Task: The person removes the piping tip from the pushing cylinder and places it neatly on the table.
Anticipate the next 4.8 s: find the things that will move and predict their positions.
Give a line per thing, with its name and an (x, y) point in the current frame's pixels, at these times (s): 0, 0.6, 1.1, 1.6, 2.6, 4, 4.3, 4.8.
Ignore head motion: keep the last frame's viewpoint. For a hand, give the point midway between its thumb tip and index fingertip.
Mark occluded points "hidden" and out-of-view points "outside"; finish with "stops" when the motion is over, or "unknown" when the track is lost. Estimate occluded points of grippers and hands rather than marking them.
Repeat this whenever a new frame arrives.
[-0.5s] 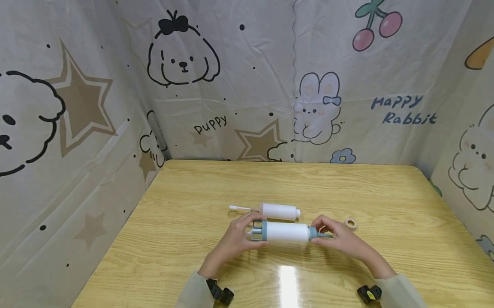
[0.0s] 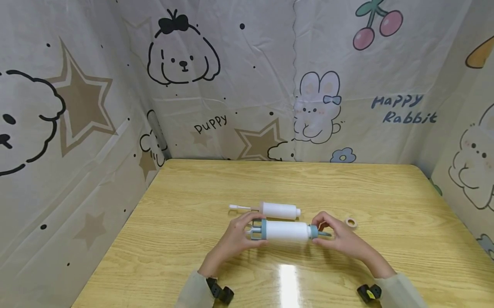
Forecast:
teal screw ring cap: (313, 231) (315, 231) (315, 231) (315, 232) (306, 231) (289, 236) (288, 235) (290, 238)
long teal piping tip: (324, 234) (326, 234) (325, 235) (325, 235) hidden (296, 238) (297, 238) (284, 238)
left hand: (266, 228) (261, 230) (262, 233) (261, 234) (270, 228) (286, 235) stops
right hand: (310, 231) (312, 230) (312, 231) (312, 231) (303, 233) (300, 236) stops

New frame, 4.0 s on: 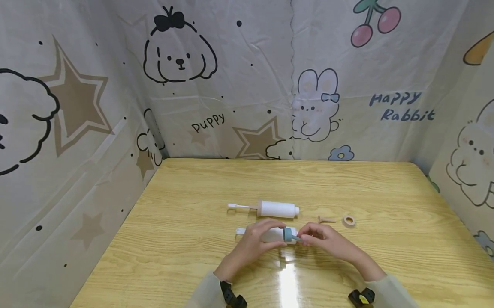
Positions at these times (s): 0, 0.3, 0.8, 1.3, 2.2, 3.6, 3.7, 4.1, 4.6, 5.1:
teal screw ring cap: (287, 234) (287, 234) (289, 237) (289, 239) (291, 231) (323, 231) (326, 231) (337, 232) (353, 234) (359, 237)
long teal piping tip: (295, 237) (296, 236) (283, 236) (281, 239) (281, 233) (294, 229) (296, 229) (308, 229) (318, 230) (325, 232)
left hand: (284, 234) (283, 234) (285, 237) (285, 236) (282, 232) (292, 228) (294, 228) (305, 228) (315, 229) (322, 230)
right hand: (298, 235) (300, 237) (296, 237) (294, 239) (288, 229) (318, 229) (321, 229) (333, 231) (348, 232) (354, 236)

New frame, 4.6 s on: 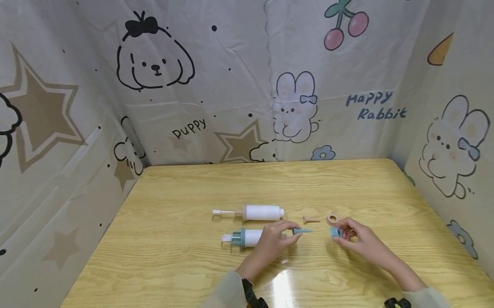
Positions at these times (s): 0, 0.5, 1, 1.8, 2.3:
teal screw ring cap: (335, 232) (341, 235) (341, 241) stops
long teal piping tip: (302, 231) (309, 232) (311, 235) (317, 240) (315, 242)
left hand: (299, 229) (306, 231) (308, 233) (314, 237) (310, 239)
right hand: (331, 230) (336, 234) (336, 241) stops

